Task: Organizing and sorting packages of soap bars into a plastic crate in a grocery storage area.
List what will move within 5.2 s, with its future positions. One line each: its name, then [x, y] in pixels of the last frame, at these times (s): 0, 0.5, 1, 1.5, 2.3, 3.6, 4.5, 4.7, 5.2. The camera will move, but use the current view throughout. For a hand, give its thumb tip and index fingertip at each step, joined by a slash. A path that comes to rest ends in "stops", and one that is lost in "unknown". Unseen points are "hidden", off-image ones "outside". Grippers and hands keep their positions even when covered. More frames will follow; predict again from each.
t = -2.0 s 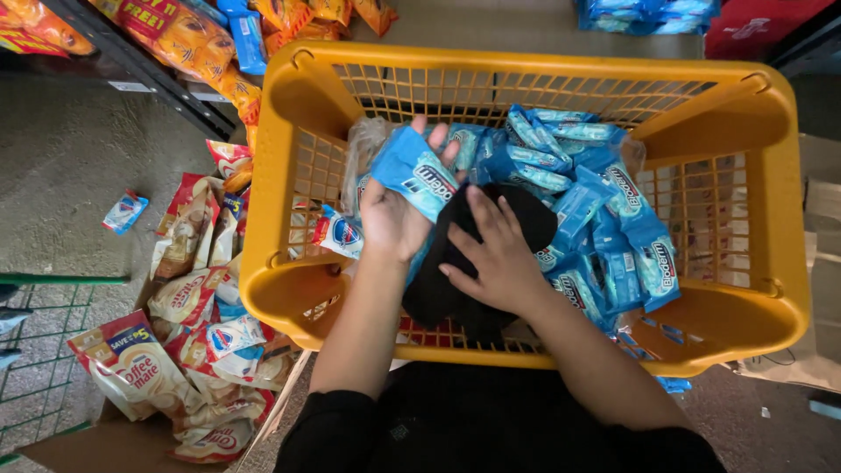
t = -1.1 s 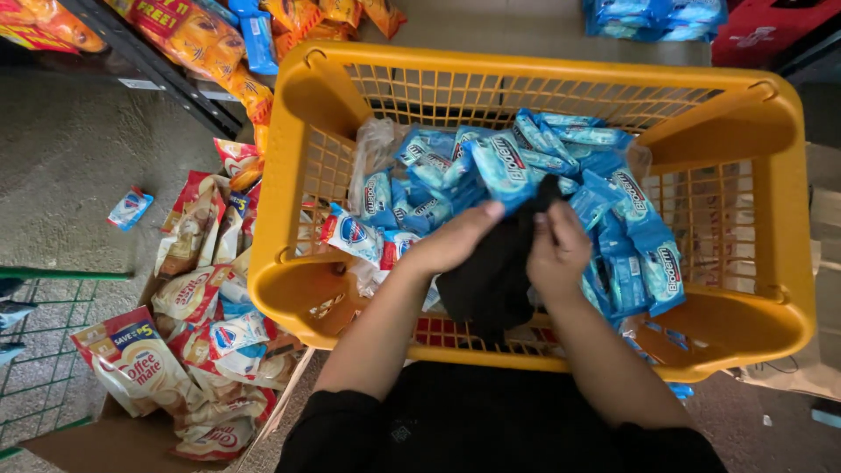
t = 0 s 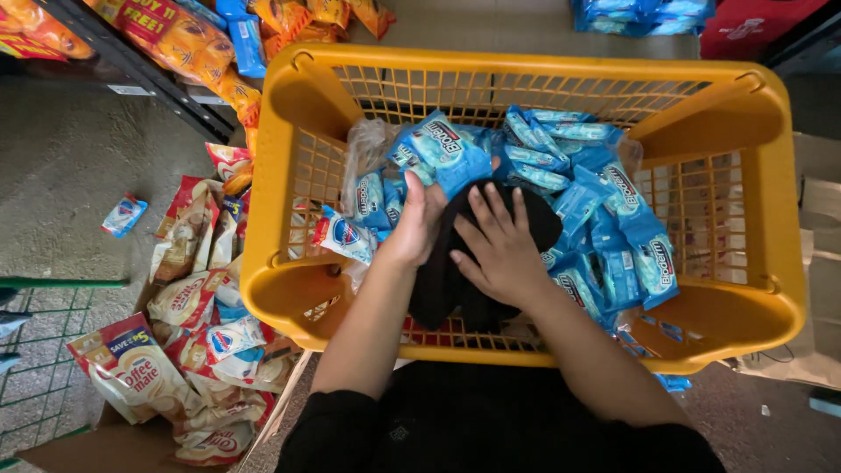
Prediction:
strip of blue Bioderm soap packets: [449, 158] [457, 156] [463, 158] [465, 159] [463, 162] [451, 163] [443, 171] [444, 171] [467, 171]
left hand: [401, 175]/[486, 160] [425, 189]/[476, 194] [428, 193]/[480, 186] [428, 192]/[483, 183] [431, 197]/[472, 208] [402, 189]/[490, 163] [347, 167]/[455, 135] [353, 166]/[450, 133] [475, 192]/[507, 196]
right hand: [453, 259]/[457, 220] [459, 255]/[474, 200] [459, 262]/[471, 205] [455, 265]/[466, 212] [459, 258]/[480, 198] [453, 267]/[464, 210] [458, 256]/[480, 197] [461, 247]/[488, 189] [485, 236]/[502, 192]

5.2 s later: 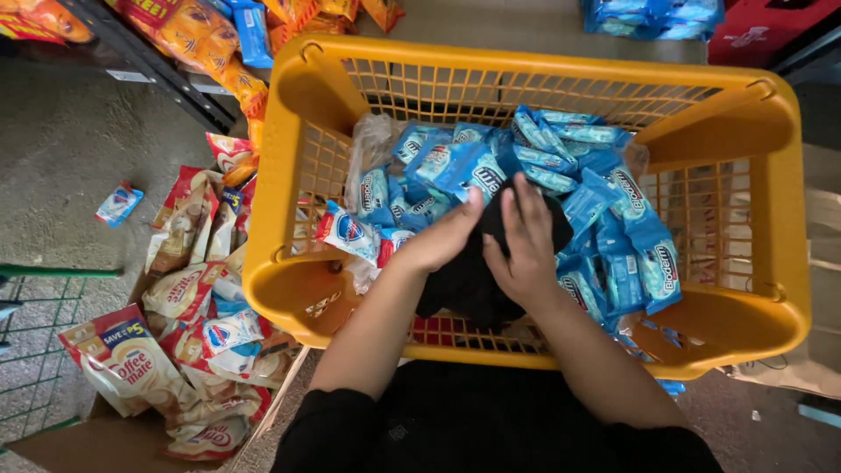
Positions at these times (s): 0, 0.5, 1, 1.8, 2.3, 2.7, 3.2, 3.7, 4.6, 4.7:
strip of blue Bioderm soap packets: [470, 171] [461, 167] [443, 166] [445, 167] [453, 164] [448, 164] [442, 170] [454, 176] [442, 185] [436, 185]
left hand: [479, 192]/[510, 196] [419, 161]/[478, 147] [406, 156]/[461, 141] [416, 164]/[465, 145] [434, 169]/[480, 156] [427, 168]/[472, 152] [437, 205]/[459, 131] [481, 207]/[486, 161] [440, 163]/[494, 149] [432, 161]/[485, 145]
right hand: [488, 236]/[506, 193] [465, 250]/[480, 203] [446, 273]/[454, 218] [449, 271]/[470, 206] [447, 274]/[466, 208] [450, 270]/[468, 206] [460, 266]/[483, 201] [453, 272]/[490, 202] [448, 265]/[473, 203] [441, 277]/[461, 214]

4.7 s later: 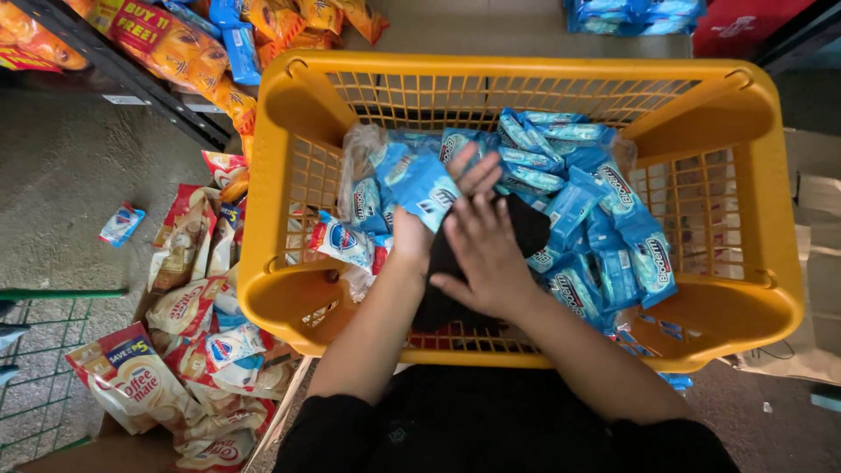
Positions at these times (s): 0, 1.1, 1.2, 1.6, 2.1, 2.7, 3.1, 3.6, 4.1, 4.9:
strip of blue Bioderm soap packets: [426, 188] [409, 203] [411, 200] [420, 199] [444, 195] [449, 202] [438, 195] [446, 184] [464, 173] [416, 183]
left hand: [420, 164]/[473, 146] [392, 172]/[403, 170] [400, 171]/[413, 172] [409, 171]/[430, 173] [466, 180]/[503, 162] [485, 220]/[496, 189] [439, 169]/[484, 150] [459, 178]/[494, 172] [464, 197]/[449, 180] [358, 163]/[328, 128]
right hand: [434, 280]/[451, 216] [427, 310]/[424, 250] [437, 295]/[442, 233] [424, 308]/[431, 241] [433, 298]/[453, 229] [457, 270]/[480, 197] [441, 266]/[460, 204] [480, 228]/[474, 200] [500, 216]/[512, 191] [531, 225]/[544, 178]

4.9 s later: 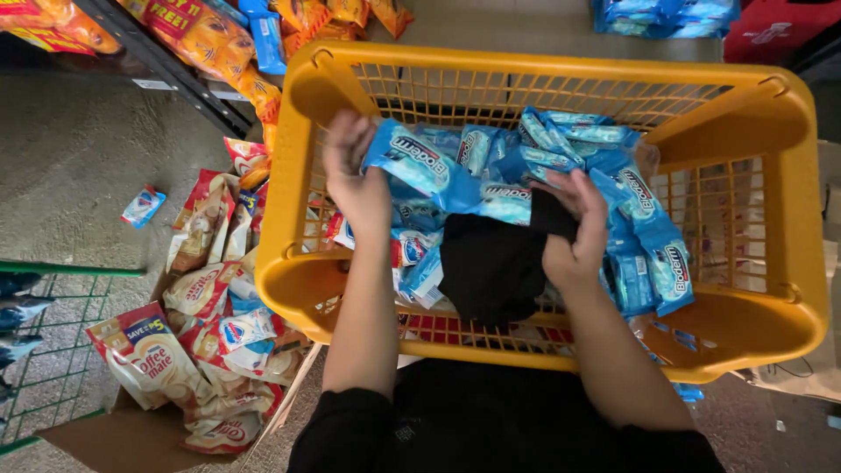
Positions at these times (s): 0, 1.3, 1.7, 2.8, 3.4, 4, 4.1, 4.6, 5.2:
strip of blue Bioderm soap packets: [440, 177] [437, 231] [482, 230] [516, 198] [441, 184] [389, 198] [390, 201] [427, 244] [480, 202]
black cloth: [497, 263] [517, 298] stops
left hand: [382, 154]/[356, 118] [428, 184]/[468, 174] [487, 203]/[505, 177] [457, 181]/[480, 164] [449, 202]/[451, 161] [352, 185]/[399, 158] [361, 204]/[406, 159] [405, 317]/[489, 170] [469, 212]/[498, 180]
right hand: [554, 225]/[571, 178] [443, 290]/[469, 205] [500, 261]/[494, 242] [528, 227]/[524, 206] [470, 264]/[486, 203] [477, 250]/[482, 230] [483, 253]/[485, 235] [500, 207]/[499, 183] [535, 208]/[621, 167]

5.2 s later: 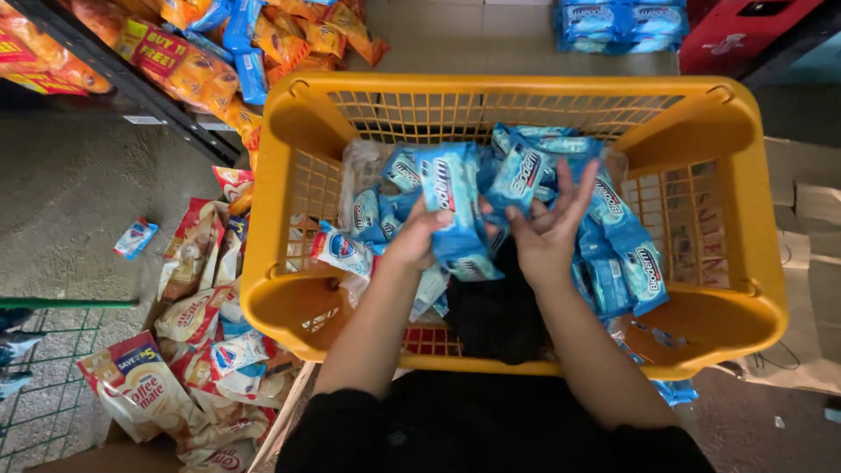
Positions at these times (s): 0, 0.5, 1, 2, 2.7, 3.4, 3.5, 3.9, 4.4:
strip of blue Bioderm soap packets: [457, 208] [477, 206] [488, 203] [510, 200] [503, 210] [577, 210] [581, 204] [563, 187] [551, 178]
left hand: [445, 217]/[473, 187] [478, 218]/[480, 181] [481, 211]/[491, 187] [486, 234]/[490, 196] [491, 240]/[493, 190] [514, 285]/[519, 190] [510, 272]/[517, 193] [493, 206]/[484, 185] [484, 190]/[485, 175]
right hand: [512, 212]/[588, 167] [523, 214]/[579, 171] [530, 209]/[556, 191] [528, 213]/[543, 190] [488, 243]/[522, 184] [625, 195]/[595, 167] [633, 192]/[607, 166] [620, 180]/[607, 153] [589, 186]/[607, 160]

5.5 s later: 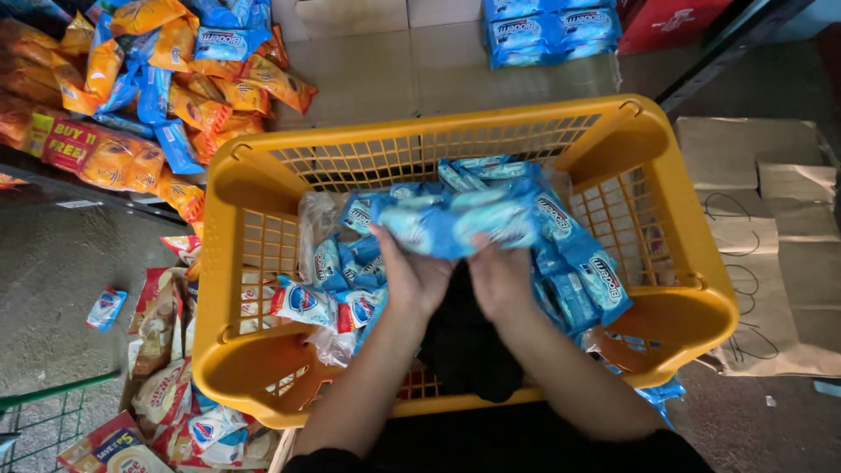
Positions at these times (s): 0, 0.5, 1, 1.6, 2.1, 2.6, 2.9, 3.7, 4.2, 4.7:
strip of blue Bioderm soap packets: [456, 223] [340, 235] [424, 242] [476, 254] [497, 249] [528, 218] [552, 217] [527, 209] [517, 188] [510, 156]
left hand: [371, 225]/[417, 199] [285, 240]/[322, 196] [427, 254]/[408, 209] [428, 242]/[436, 229] [485, 292]/[461, 241] [511, 272]/[482, 214] [529, 261]/[510, 212] [495, 271]/[474, 203] [474, 224]/[448, 184] [461, 179]/[424, 140]
right hand: [480, 239]/[489, 211] [439, 293]/[443, 209] [411, 295]/[443, 215] [489, 234]/[483, 211] [516, 239]/[503, 222] [549, 208]/[529, 190] [584, 202]/[562, 183] [568, 189]/[546, 173] [582, 158]/[559, 153] [585, 139]/[585, 121]

